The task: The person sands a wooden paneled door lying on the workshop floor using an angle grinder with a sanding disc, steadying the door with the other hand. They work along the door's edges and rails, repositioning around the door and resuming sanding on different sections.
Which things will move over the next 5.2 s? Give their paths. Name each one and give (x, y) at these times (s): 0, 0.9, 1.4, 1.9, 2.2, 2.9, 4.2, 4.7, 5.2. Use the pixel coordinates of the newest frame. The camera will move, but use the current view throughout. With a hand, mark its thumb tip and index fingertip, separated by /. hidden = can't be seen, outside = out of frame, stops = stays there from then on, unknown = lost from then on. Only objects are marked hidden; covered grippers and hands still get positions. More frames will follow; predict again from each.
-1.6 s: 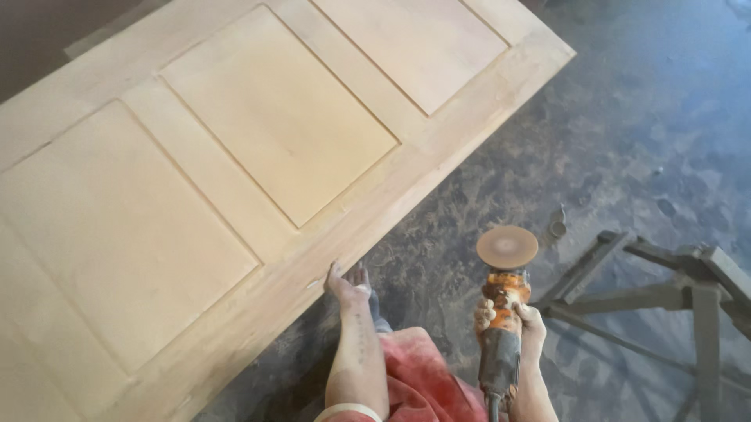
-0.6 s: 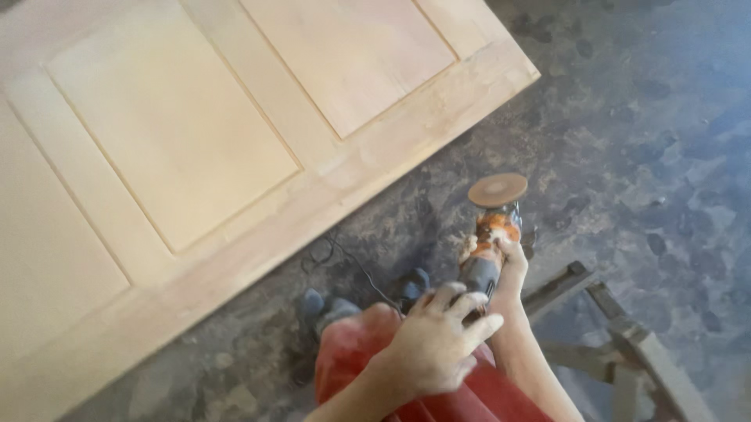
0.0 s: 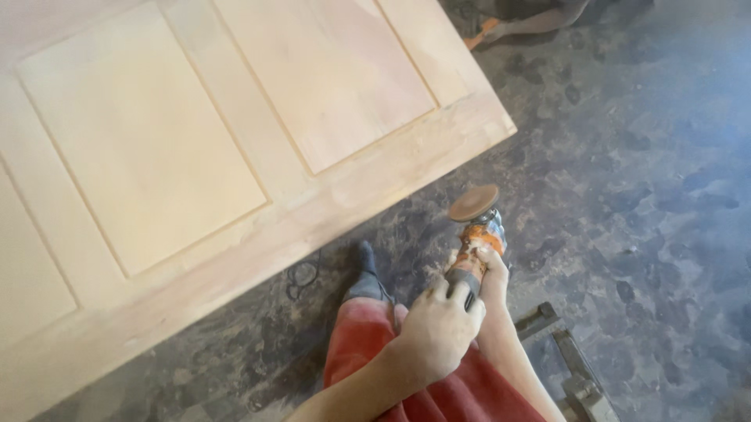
orange angle grinder with sanding disc: (474, 252) (528, 191) (533, 222) (546, 227) (559, 225) (541, 172) (424, 77) (313, 109) (322, 100)
left hand: (460, 327)/(467, 310) (544, 215)/(507, 174) (639, 176)/(619, 171) (488, 142)/(467, 145) (486, 129)/(470, 137) (618, 122)/(591, 112) outside outside outside/(336, 11)
right hand: (481, 250)/(463, 247) (539, 160)/(529, 148) (582, 131)/(568, 137) (588, 127)/(586, 133) (594, 126)/(589, 132) (576, 85)/(575, 85) outside/(472, 3) outside outside

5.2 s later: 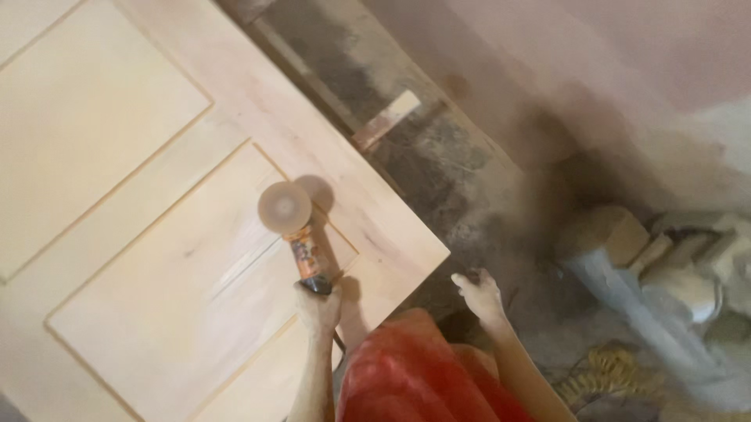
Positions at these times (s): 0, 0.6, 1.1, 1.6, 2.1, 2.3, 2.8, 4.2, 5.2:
orange angle grinder with sanding disc: (300, 244) (317, 264) stops
wooden paneled door: (153, 199) (153, 199) (217, 291) (242, 277) (257, 246) (208, 313) (208, 313) (208, 313) outside
left hand: (336, 284)/(310, 281) (339, 291)/(311, 315) (370, 294)/(368, 270) (398, 257)/(405, 241) (417, 207)/(411, 202) (417, 201)/(416, 192) (390, 145)/(421, 171) outside outside
right hand: (453, 273)/(468, 268) (403, 232)/(402, 217) (455, 157)/(457, 155) (451, 112)/(448, 111) (474, 48)/(473, 50) (452, 28)/(451, 32) outside outside outside

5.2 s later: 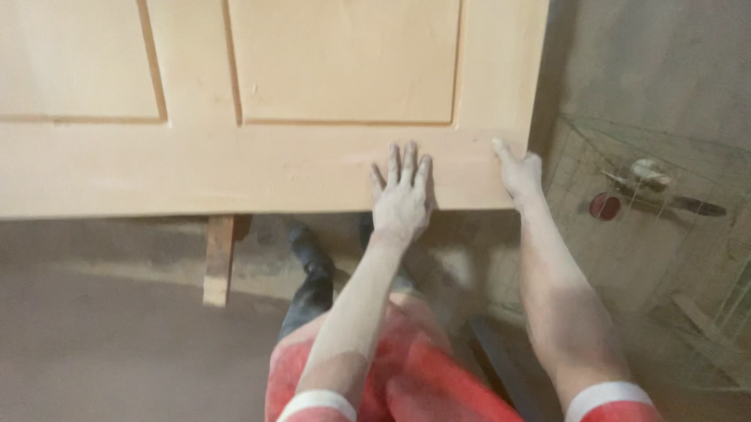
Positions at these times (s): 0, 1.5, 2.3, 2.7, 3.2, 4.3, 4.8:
wooden paneled door: (258, 94) outside stops
left hand: (424, 203)/(424, 157) (331, 305)/(325, 267) outside outside outside outside outside
right hand: (497, 141)/(503, 142) (448, 244)/(463, 252) (75, 148)/(121, 136) outside outside outside outside

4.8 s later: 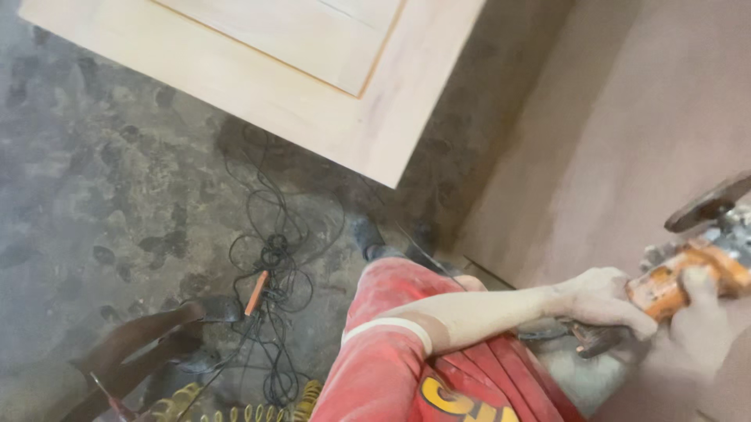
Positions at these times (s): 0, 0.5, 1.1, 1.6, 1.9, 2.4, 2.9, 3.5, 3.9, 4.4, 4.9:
orange angle grinder with sanding disc: (671, 281) (580, 263) (510, 252) (460, 268) (421, 255) (405, 259) (415, 237) (450, 153) (403, 243) (390, 263) (433, 181)
left hand: (657, 337)/(638, 319) (552, 344)/(542, 281) (506, 311)/(480, 278) (458, 325)/(434, 292) (394, 236)/(391, 232) (407, 130)/(415, 99) (393, 148)/(400, 122) (393, 139)/(400, 112) (398, 134)/(407, 104) (399, 134)/(406, 102) (417, 114)/(426, 83)
right hand: (701, 278)/(692, 266) (590, 235)/(564, 221) (525, 233)/(521, 228) (476, 237)/(462, 241) (435, 209)/(423, 215) (413, 219)/(411, 220) (423, 205)/(426, 208) (458, 118)/(450, 129) (416, 195)/(418, 202) (404, 218)/(405, 225) (441, 139)/(442, 148)

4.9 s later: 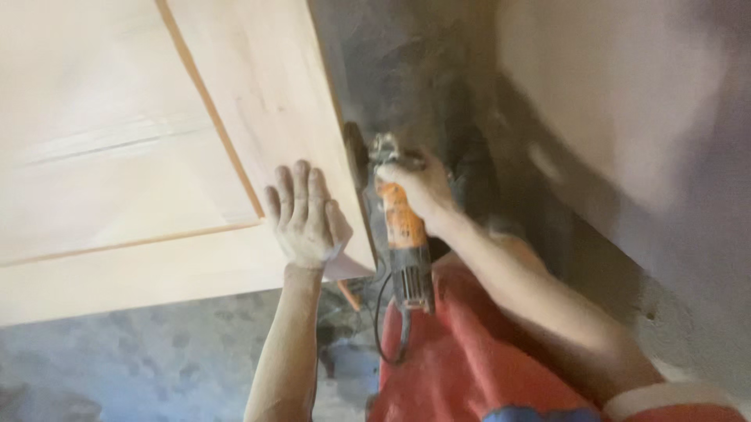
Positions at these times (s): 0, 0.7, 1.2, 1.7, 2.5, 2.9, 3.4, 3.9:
orange angle grinder with sanding disc: (401, 220) (376, 53) (406, 261) (392, 153) (403, 246) (394, 176) (411, 273) (413, 308)
left hand: (329, 186)/(310, 146) (294, 87)/(269, 32) (292, 86)/(267, 27) (293, 86)/(268, 31) (288, 97)/(266, 45) (292, 102)/(272, 55) (287, 86)/(270, 34) (284, 78)/(264, 25)
right hand: (379, 174)/(390, 156) outside (380, 205)/(387, 199) (363, 85)/(377, 82) (375, 189)/(385, 182) (368, 118)/(386, 107) (386, 224)/(398, 209) (395, 254)/(404, 242)

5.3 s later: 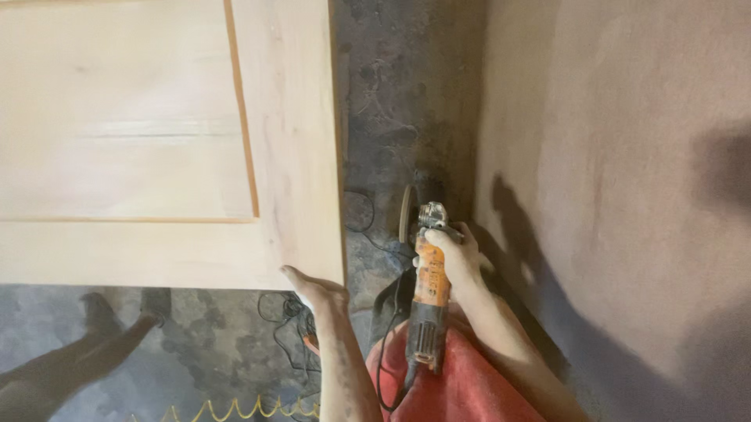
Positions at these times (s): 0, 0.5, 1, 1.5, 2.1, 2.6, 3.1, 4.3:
orange angle grinder with sanding disc: (431, 279) (391, 321) (381, 333) (380, 250) (378, 77) (374, 54) (372, 135) outside
left hand: (270, 262)/(287, 242) (325, 146)/(286, 106) (320, 137)/(304, 104) (300, 38)/outside outside outside outside outside
right hand: (429, 233)/(437, 226) (384, 272)/(391, 267) (370, 280)/(378, 276) (373, 198)/(385, 191) (372, 31)/(386, 39) outside/(378, 11) (364, 86)/(375, 94) outside

